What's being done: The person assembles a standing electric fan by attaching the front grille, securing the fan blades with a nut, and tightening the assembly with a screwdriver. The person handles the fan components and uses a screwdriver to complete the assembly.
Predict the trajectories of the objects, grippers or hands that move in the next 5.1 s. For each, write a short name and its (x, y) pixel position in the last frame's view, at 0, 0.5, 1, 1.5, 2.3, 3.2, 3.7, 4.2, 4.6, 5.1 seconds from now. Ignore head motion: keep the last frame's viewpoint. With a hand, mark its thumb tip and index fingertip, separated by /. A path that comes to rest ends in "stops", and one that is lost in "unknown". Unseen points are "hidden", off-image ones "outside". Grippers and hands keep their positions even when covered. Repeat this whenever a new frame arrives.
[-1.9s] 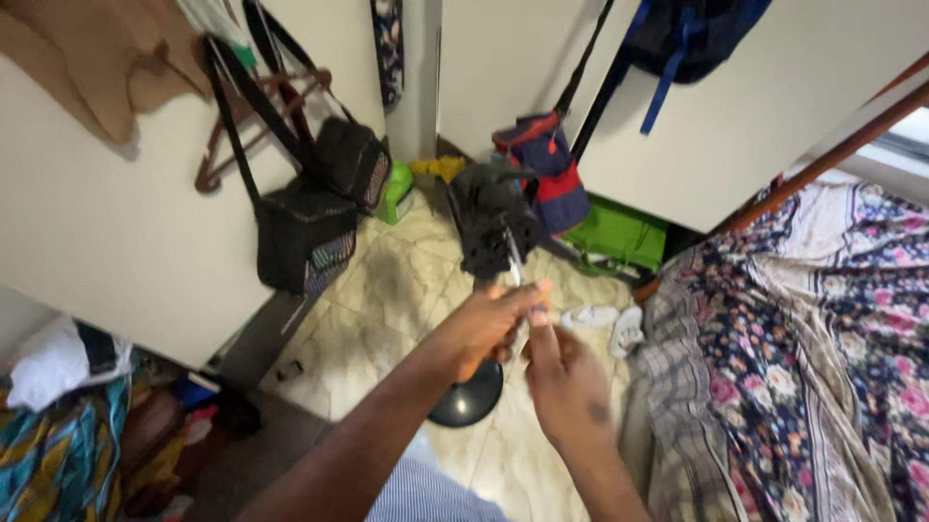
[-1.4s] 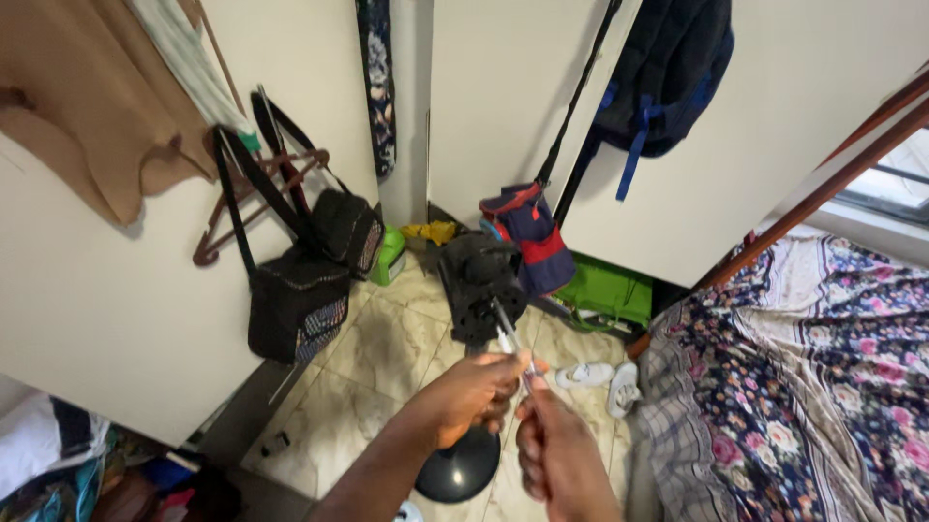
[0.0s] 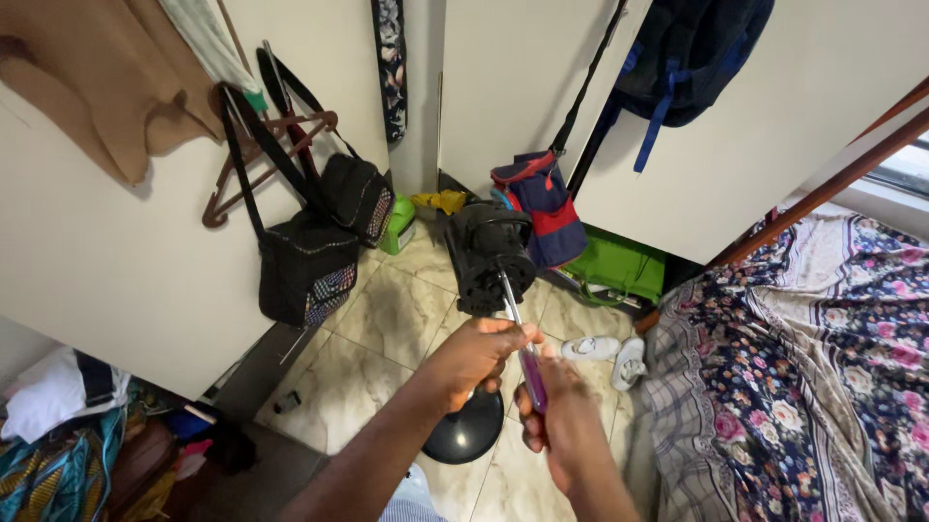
screwdriver with clear purple handle: (524, 345) (531, 345) (529, 351) (528, 345) (525, 333) (529, 328) (528, 365) (524, 358) (484, 369) (498, 370)
left hand: (532, 329)/(538, 349) (536, 330)/(539, 348) (535, 332)/(536, 352) (536, 338)/(534, 353) (495, 232)/(491, 217) (490, 234)/(489, 225) (465, 244)/(458, 236) (391, 323)/(456, 319) (412, 335)/(477, 328) (440, 339)/(493, 328)
right hand: (547, 357)/(538, 374) (530, 366)/(547, 366) (528, 372)/(547, 369) (533, 365)/(548, 371) (542, 342)/(540, 352) (555, 333)/(543, 345) (533, 372)/(525, 373) (498, 388)/(501, 386) (475, 393)/(480, 378) (486, 392)/(491, 385)

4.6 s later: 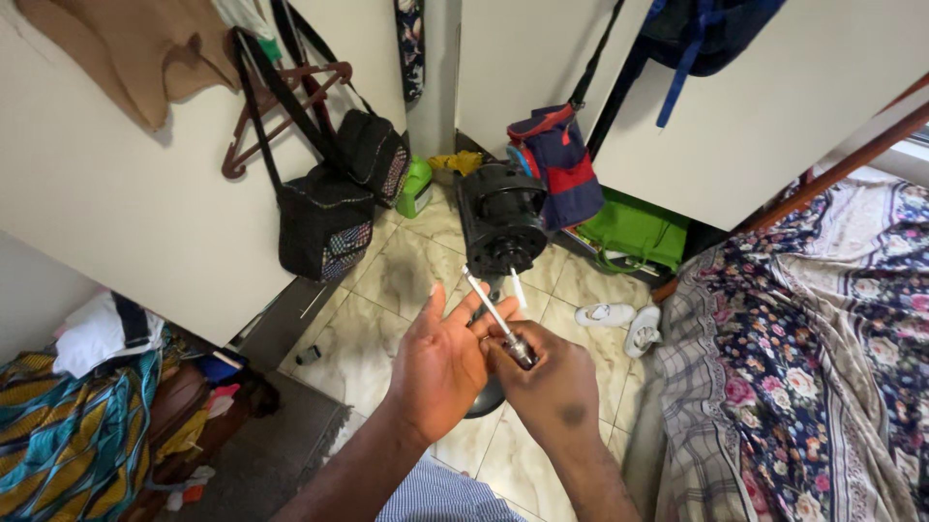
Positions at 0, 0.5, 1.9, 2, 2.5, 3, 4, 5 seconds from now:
screwdriver with clear purple handle: (502, 325) (516, 327) (582, 277) (572, 272) (561, 246) (540, 231) (556, 234) (546, 240)
black standing fan: (502, 219) (502, 219) (502, 219) (502, 219) (512, 200) (501, 195) (507, 199) (502, 204)
left hand: (433, 289)/(497, 287) (461, 294)/(513, 288) (509, 226)/(469, 166) (521, 215)/(493, 174) (500, 160)/(501, 155) (490, 156)/(488, 153) (498, 166)/(500, 157) (491, 188)/(489, 170)
right hand: (493, 347)/(499, 334) (503, 347)/(509, 341) (548, 292)/(554, 289) (539, 285)/(546, 282) (530, 257)/(533, 255) (513, 244)/(518, 244) (518, 246)/(536, 240) (517, 252)/(526, 252)

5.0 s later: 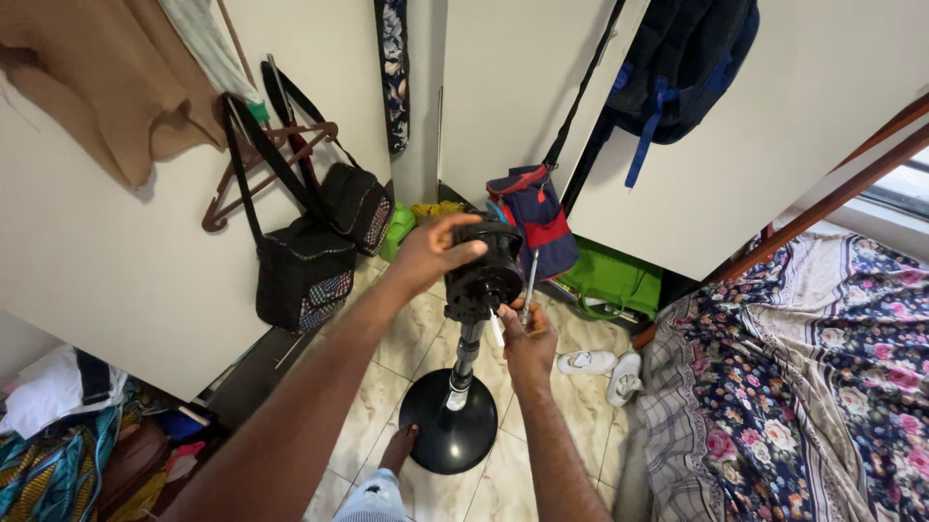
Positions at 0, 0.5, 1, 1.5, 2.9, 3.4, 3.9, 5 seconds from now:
screwdriver with clear purple handle: (528, 296) (525, 293) (530, 291) (530, 303) (518, 339) (527, 360) (521, 355) (522, 352)
left hand: (473, 246)/(471, 226) (487, 333)/(490, 336) (494, 315)/(495, 316) (486, 313)/(495, 310) (495, 309)/(499, 306) (506, 309)/(526, 315) stops
right hand: (500, 308)/(509, 307) (499, 307)/(508, 303) (506, 307)/(513, 306) (519, 326)/(520, 316) (525, 354)/(523, 342) (537, 345)/(526, 346) (538, 363)/(531, 356) (531, 365)/(521, 367)

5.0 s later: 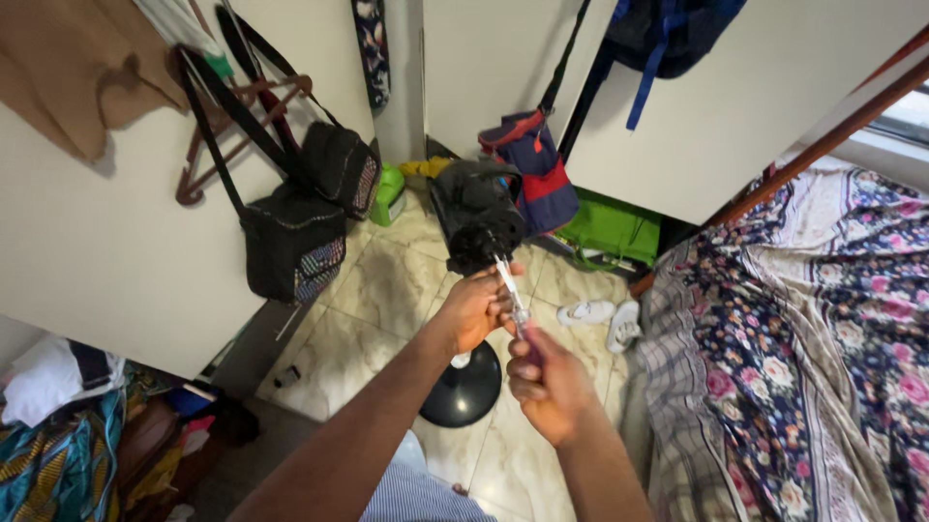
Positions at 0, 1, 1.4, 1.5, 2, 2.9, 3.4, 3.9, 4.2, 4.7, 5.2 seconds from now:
right hand: (530, 328)/(520, 330) (531, 328)/(546, 325) (522, 326)/(527, 326) (534, 316)/(517, 322) (531, 318)/(529, 318) (537, 318)/(546, 319) (526, 317)/(534, 313) (534, 328)/(535, 323) (524, 326)/(534, 326) (544, 324)/(528, 324) (527, 317)/(520, 324)

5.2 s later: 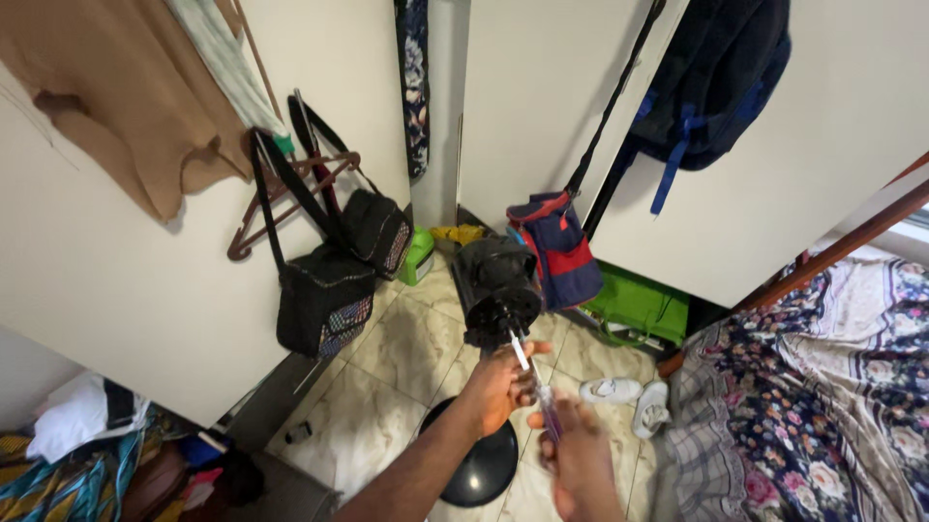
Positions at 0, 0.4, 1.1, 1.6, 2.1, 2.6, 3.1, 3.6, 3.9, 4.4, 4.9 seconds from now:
screwdriver with clear purple handle: (543, 391) (547, 391) (534, 401) (548, 396) (543, 405) (542, 409) (533, 415) (522, 419) (514, 410) (508, 401) (507, 405)
left hand: (529, 344)/(542, 353) (533, 348)/(534, 355) (534, 348)/(545, 358) (537, 350)/(539, 361) (538, 361)/(546, 346) (518, 348)/(542, 348) (507, 362)/(532, 358) (489, 357)/(521, 364) (486, 351)/(515, 356) (484, 342)/(512, 351) (483, 342)/(512, 351)
right hand: (559, 392)/(551, 397) (544, 398)/(559, 400) (546, 393)/(532, 395) (543, 401)/(546, 396) (554, 402)/(539, 397) (553, 412)/(541, 406) (544, 426)/(533, 418) (532, 429)/(522, 419) (524, 420)/(516, 411) (516, 413)/(508, 403) (515, 408)/(506, 400)

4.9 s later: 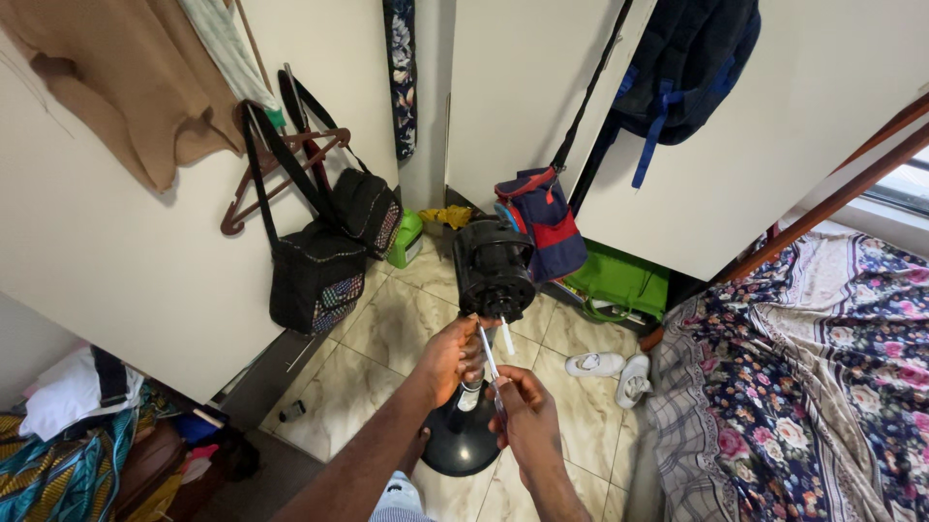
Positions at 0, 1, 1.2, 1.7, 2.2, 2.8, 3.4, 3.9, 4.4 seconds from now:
screwdriver with clear purple handle: (493, 377) (526, 381) (543, 389) (542, 386) (545, 369) (526, 371) (526, 362) (541, 374) (553, 361)
black standing fan: (493, 270) (528, 282) (530, 284) (522, 278) (509, 269) (508, 267) (508, 267) (516, 265) (505, 259)
left hand: (470, 317)/(499, 326) (530, 262)/(525, 248) (529, 260)/(514, 255) (514, 259)/(503, 258) (499, 252)/(485, 254) (460, 319)/(469, 339) (469, 317)/(463, 299) (494, 320)/(482, 316) (499, 315)/(480, 311)
right hand: (502, 380)/(493, 373) (530, 392)/(530, 381) (538, 401)/(550, 386) (560, 391)/(555, 398) (577, 377)/(573, 388) (555, 392)/(548, 392) (536, 386)/(542, 393) (557, 400)/(564, 398) (583, 381)/(578, 395)

